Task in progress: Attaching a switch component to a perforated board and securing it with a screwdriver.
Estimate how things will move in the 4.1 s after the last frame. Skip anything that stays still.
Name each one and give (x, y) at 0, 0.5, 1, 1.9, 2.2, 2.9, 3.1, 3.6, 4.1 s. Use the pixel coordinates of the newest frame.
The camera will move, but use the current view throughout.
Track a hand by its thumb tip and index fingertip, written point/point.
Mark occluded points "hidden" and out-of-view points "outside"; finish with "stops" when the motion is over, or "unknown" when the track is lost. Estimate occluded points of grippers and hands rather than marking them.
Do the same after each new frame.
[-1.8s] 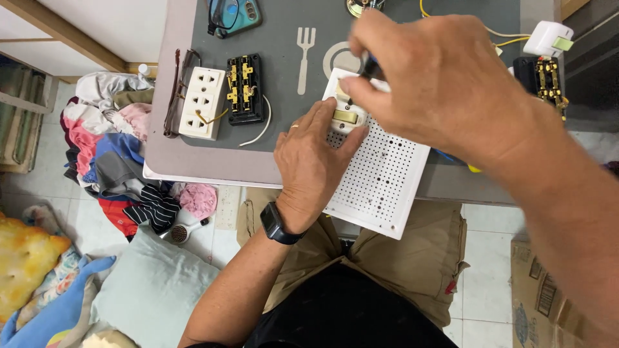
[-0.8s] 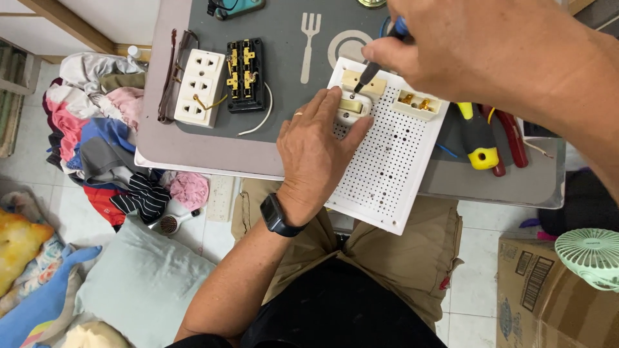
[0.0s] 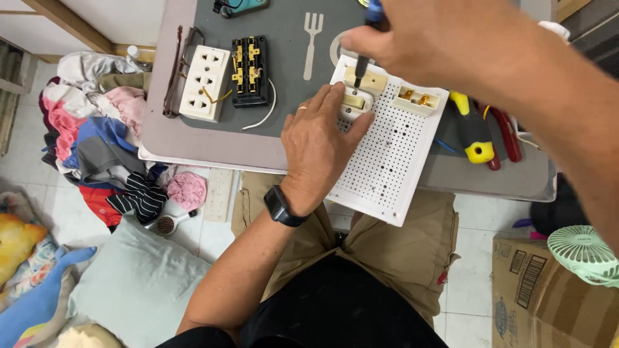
white perforated board: (384, 143) (384, 143) (384, 143) (366, 153) (363, 147) (367, 145) (369, 140) stops
white rocker switch: (354, 103) (359, 106) (359, 106) hidden hidden (357, 90) (355, 96) (356, 107) (356, 103)
blue and black screwdriver: (367, 46) (305, 56) (341, 98) (411, 179) (408, 173) (384, 217) (387, 216) stops
left hand: (370, 115)/(340, 86) (304, 63)/(318, 63) (446, 118)/(448, 109) unknown
right hand: (346, 39)/(392, 35) (379, 61)/(394, 84) (461, 139)/(407, 137) (411, 128)/(410, 140) (382, 136)/(386, 136) (382, 212)/(388, 195) (387, 215)/(389, 194) stops

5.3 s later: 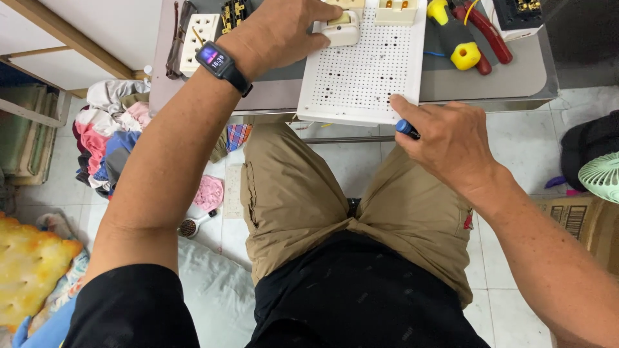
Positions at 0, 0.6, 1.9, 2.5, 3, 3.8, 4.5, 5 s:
white perforated board: (366, 56) (368, 55) (369, 56) (369, 56) (369, 56) (369, 56) (374, 36) (380, 48)
white rocker switch: (339, 27) (342, 23) (345, 25) (347, 21) (345, 24) (343, 4) outside (350, 8)
blue and black screwdriver: (406, 129) (413, 125) (431, 119) outside outside (438, 125) (439, 98) (494, 66)
left hand: (326, 38)/(334, 14) (331, 32)/(339, 9) (331, 35)/(340, 13) (335, 37)/(344, 4) (302, 63)/(343, 12) (350, 23)/outside (343, 8)/outside (347, 19)/outside
right hand: (409, 117)/(398, 104) (418, 113)/(405, 100) (403, 128)/(418, 85) outside outside (406, 142)/(407, 97) (408, 101)/(411, 65) (478, 10)/outside

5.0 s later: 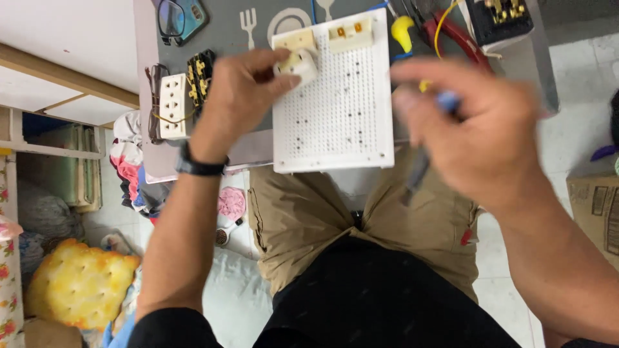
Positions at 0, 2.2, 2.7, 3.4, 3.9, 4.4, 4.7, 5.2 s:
white perforated board: (332, 93) (332, 93) (332, 93) (317, 139) (304, 146) (310, 153) stops
left hand: (295, 81)/(289, 60) (296, 97)/(286, 61) (292, 87)/(295, 66) (309, 117)/(275, 99) (302, 115)/(289, 122) (256, 129)/(246, 132) (238, 138)/(228, 140) (238, 141)/(230, 141)
right hand: (401, 97)/(395, 77) (249, 15)/(263, 21) unknown

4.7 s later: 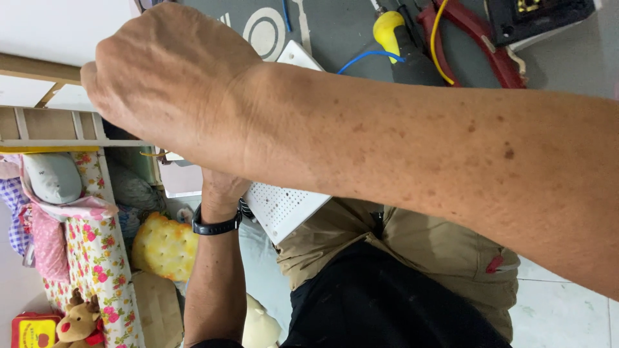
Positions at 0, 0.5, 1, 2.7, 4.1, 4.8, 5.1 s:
white perforated board: (284, 186) (284, 186) (284, 186) (284, 186) (284, 186) (287, 192) (284, 200)
white rocker switch: hidden hidden hidden (275, 123) (275, 124) (277, 138) (267, 143)
blue and black screwdriver: hidden hidden hidden (226, 63) (233, 79) (363, 294) (370, 275)
left hand: (246, 139)/(236, 143) (248, 142)/(239, 143) (248, 145)/(240, 144) (295, 139)/(266, 99) (290, 146)/(266, 102) (272, 152)/(261, 123) (274, 159)/(251, 128)
right hand: (147, 75)/(145, 95) (140, 73)/(163, 108) (152, 70)/(163, 101) (246, 34)/(257, 67) (208, 67)/(246, 47) (334, 244)/(332, 227) (331, 226)/(355, 251)

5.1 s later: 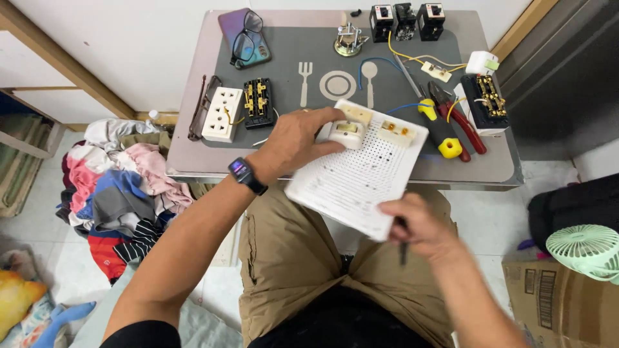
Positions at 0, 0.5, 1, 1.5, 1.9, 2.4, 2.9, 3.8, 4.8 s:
white perforated board: (360, 168) (367, 150) (376, 150) (378, 151) (379, 150) (379, 149) (380, 148) (375, 151) (375, 151)
white rocker switch: (346, 132) (353, 122) (361, 124) (359, 127) (362, 125) (363, 126) (363, 128) (356, 126) (354, 124)
blue and black screwdriver: (402, 240) (405, 234) (428, 235) (431, 237) (433, 236) (432, 234) (433, 235) (394, 88) (368, 88)
left hand: (341, 147)/(342, 118) (342, 135)/(358, 111) (348, 136)/(359, 116) (346, 140)/(357, 116) (350, 136)/(352, 119) (350, 137)/(356, 121) (353, 140)/(358, 122) (345, 136)/(353, 120) (342, 132)/(349, 118)
right hand: (377, 201)/(388, 225) (393, 190)/(387, 199) (414, 190)/(394, 180) (416, 194)/(395, 181) (417, 188)/(397, 181) (416, 188)/(397, 180) (418, 188)/(399, 182) (396, 42)/(392, 37) (371, 58)/(355, 47)

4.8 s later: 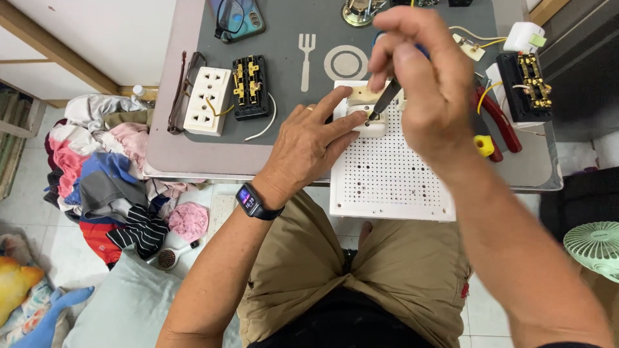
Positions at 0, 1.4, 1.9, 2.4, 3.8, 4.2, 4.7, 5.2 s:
blue and black screwdriver: (393, 88) (389, 93) (387, 96) (380, 92) (393, 94) (386, 98) (380, 108) (399, 92)
left hand: (352, 129)/(361, 115) (355, 136)/(364, 117) (357, 139)/(377, 106) (360, 138)/(369, 120) (360, 136)/(374, 114) (357, 135)/(373, 114) (358, 138)/(369, 118) (358, 137)/(376, 114)
right hand: (400, 47)/(377, 29) (396, 89)/(402, 67) (377, 102)/(411, 75) (367, 97)/(410, 72) (399, 97)/(404, 79) (390, 98)/(395, 84) (367, 90)/(412, 73) (386, 109)/(405, 66)

